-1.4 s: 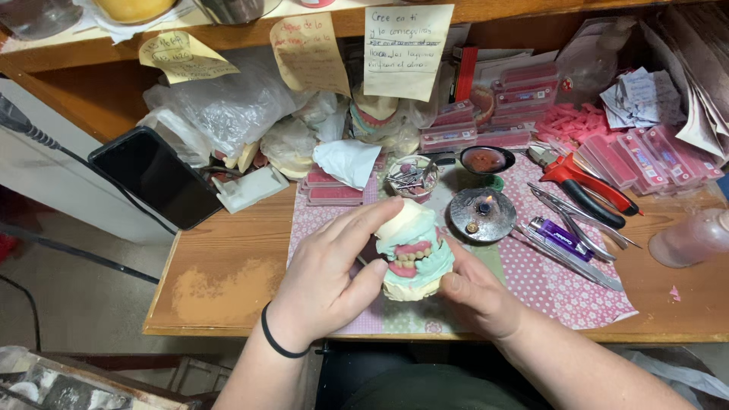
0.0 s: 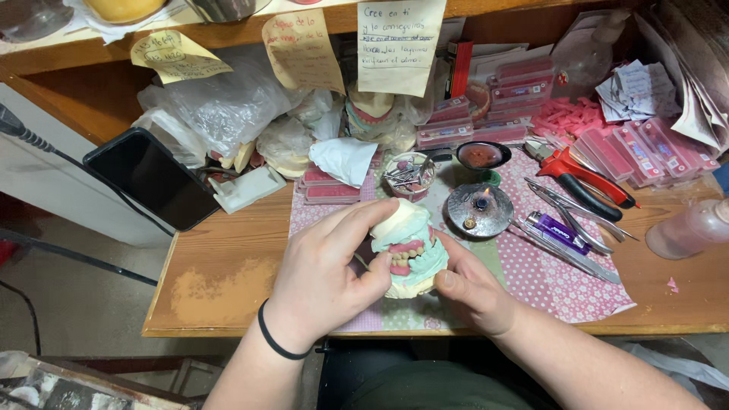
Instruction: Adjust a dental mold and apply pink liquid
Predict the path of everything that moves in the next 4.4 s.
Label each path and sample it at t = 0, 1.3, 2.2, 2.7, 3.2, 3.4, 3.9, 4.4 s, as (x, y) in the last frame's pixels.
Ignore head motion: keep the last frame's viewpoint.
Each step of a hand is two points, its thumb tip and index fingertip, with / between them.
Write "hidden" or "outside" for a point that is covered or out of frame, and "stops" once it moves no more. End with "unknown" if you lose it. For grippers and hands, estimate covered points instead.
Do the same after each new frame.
dental mold on a hinged articulator: (408, 252) (417, 256) (404, 266) (426, 257) stops
thin metal wax carving tool: (584, 211) (584, 211) (584, 211) (584, 211) (576, 227) (573, 233) (566, 246) (605, 269)
left hand: (383, 253)/(393, 206) (417, 276)/(401, 206) (413, 302)/(387, 219) (432, 295)/(413, 215) (436, 297)/(415, 215) (435, 297)/(414, 215) (433, 301)/(412, 214) (435, 304)/(414, 213)
right hand: (439, 278)/(401, 234) (447, 277)/(401, 231) (585, 211)/(580, 204) (570, 195)/(569, 188) (580, 194)/(560, 179) (574, 194)/(566, 174) (557, 255)/(557, 252) (514, 269)/(511, 259)

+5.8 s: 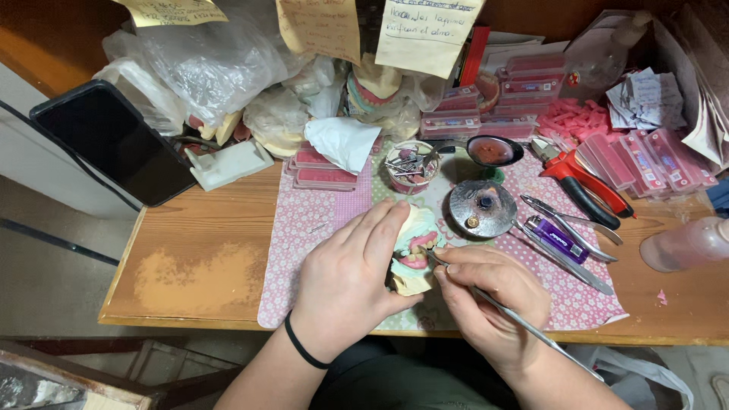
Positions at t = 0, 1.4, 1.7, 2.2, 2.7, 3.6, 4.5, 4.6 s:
thin metal wax carving tool: (518, 318) (532, 301) (529, 306) (531, 305) (540, 299) (537, 303) (532, 307) (531, 308)
right hand: (439, 276)/(449, 273) (455, 277)/(466, 275) (453, 279)/(460, 277) (452, 277)/(461, 278) (459, 275)/(471, 276) (455, 275)/(467, 278) stops

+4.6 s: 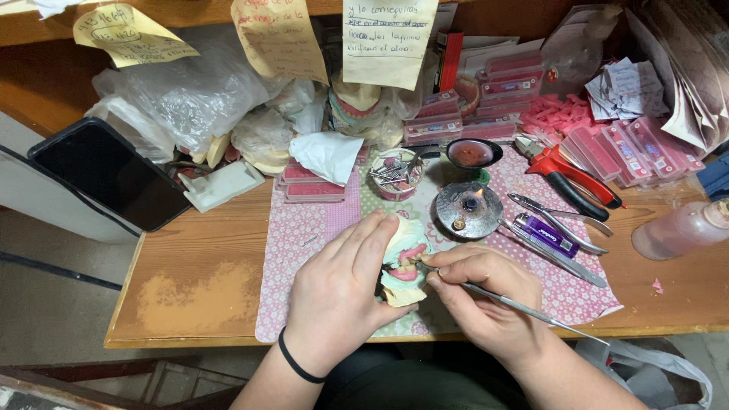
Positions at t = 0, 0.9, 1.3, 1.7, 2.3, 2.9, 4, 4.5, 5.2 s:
dental mold on a hinged articulator: (406, 261) (395, 267) (402, 282) (404, 282) (398, 271) (397, 276) (389, 296) (379, 317) (375, 317)
thin metal wax carving tool: (514, 304) (506, 312) (463, 309) (464, 312) (458, 305) (458, 307) (513, 266) (514, 275) (514, 275)
left hand: (415, 303)/(393, 221) (406, 308)/(380, 225) (409, 331)/(392, 238) (407, 316)/(396, 241) (409, 322)/(384, 232) (399, 267)/(395, 220) (402, 255)/(400, 240) (414, 288)/(406, 279) (404, 280)/(398, 279)
right hand: (434, 279)/(445, 280) (464, 271)/(453, 256) (417, 339)/(441, 283) (414, 337)/(452, 288) (408, 326)/(442, 270) (410, 323)/(441, 275) (510, 269)/(535, 267) (393, 276)/(390, 253) (394, 265)/(390, 257)

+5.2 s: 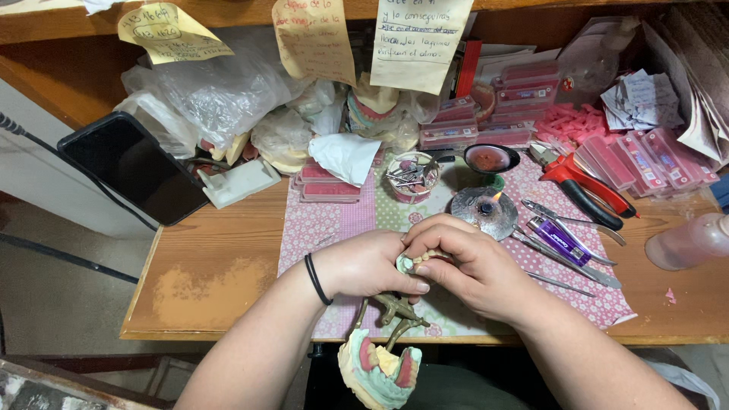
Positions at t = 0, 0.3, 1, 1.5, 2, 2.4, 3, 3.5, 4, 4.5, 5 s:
dental mold on a hinged articulator: (392, 317) (392, 316) (391, 317) (395, 304) (415, 281) (428, 291) (429, 290) (427, 285) (410, 261) (408, 258) (404, 286)
left hand: (420, 282)/(414, 281) (420, 283)/(413, 280) (422, 278)/(414, 277) (421, 271)/(423, 247) (412, 248)/(403, 206) (421, 265)/(424, 236) (416, 257)/(427, 233) (413, 257)/(426, 231) (376, 243)/(397, 200) (410, 241)/(393, 199) (417, 244)/(409, 222)
right hand: (413, 265)/(409, 257) (412, 265)/(408, 257) (412, 263)/(404, 255) (435, 306)/(467, 194) (421, 370)/(460, 234) (431, 356)/(446, 236) (434, 353)/(446, 236) (430, 341)/(455, 228) (419, 313)/(437, 229) (419, 312)/(429, 232) (443, 280)/(458, 227)

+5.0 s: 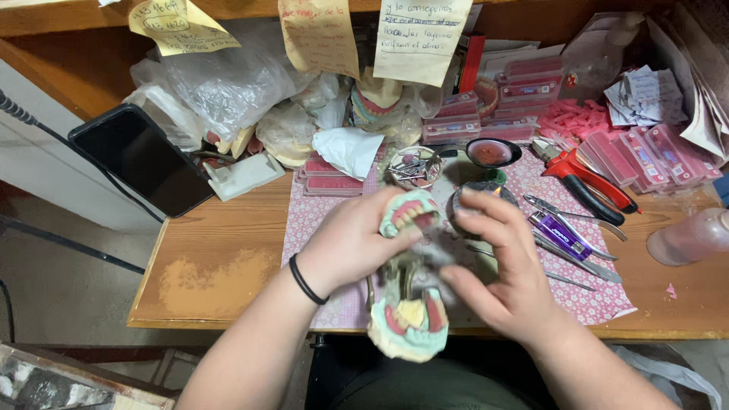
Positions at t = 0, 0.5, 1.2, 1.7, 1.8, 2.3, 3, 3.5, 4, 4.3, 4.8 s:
dental mold on a hinged articulator: (408, 277) (403, 304) (402, 303) (402, 303) (402, 303) (405, 304) (409, 304) (410, 259) (426, 275) stops
left hand: (421, 235)/(414, 214) (432, 271)/(424, 260) (429, 273)/(427, 258) (431, 273)/(427, 259) (432, 274)/(428, 258) (432, 273)/(429, 257) (440, 271)/(430, 255) (417, 220)/(410, 194) (419, 246)/(429, 217) (429, 252)/(429, 216) (410, 239)/(420, 212)
right hand: (447, 270)/(462, 217) (431, 251)/(426, 241) (433, 246)/(427, 247) (433, 247)/(423, 245) (433, 246)/(423, 246) (434, 247)/(424, 245) (430, 267)/(432, 198) (415, 340)/(461, 211) (427, 314)/(445, 212) (433, 314)/(443, 224) (429, 308)/(440, 220)

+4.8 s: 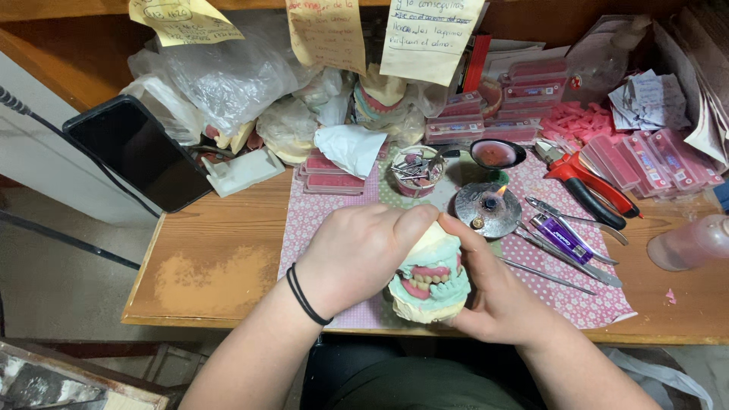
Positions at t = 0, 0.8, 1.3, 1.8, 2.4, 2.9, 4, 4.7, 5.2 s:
dental mold on a hinged articulator: (431, 273) (422, 259) (422, 259) (424, 262) (425, 262) (409, 246) (403, 245) stops
left hand: (414, 239)/(425, 212) (395, 232)/(402, 218) (395, 230)/(405, 218) (389, 232)/(404, 218) (392, 230)/(403, 220) (379, 248)/(389, 191) (387, 236)/(381, 197) (395, 237)/(381, 198) (385, 240)/(381, 196)
right hand: (432, 310)/(445, 220) (425, 295)/(439, 210) (433, 294)/(438, 212) (432, 295)/(438, 213) (433, 293)/(442, 213) (418, 299)/(419, 234) (413, 288)/(413, 279) stops

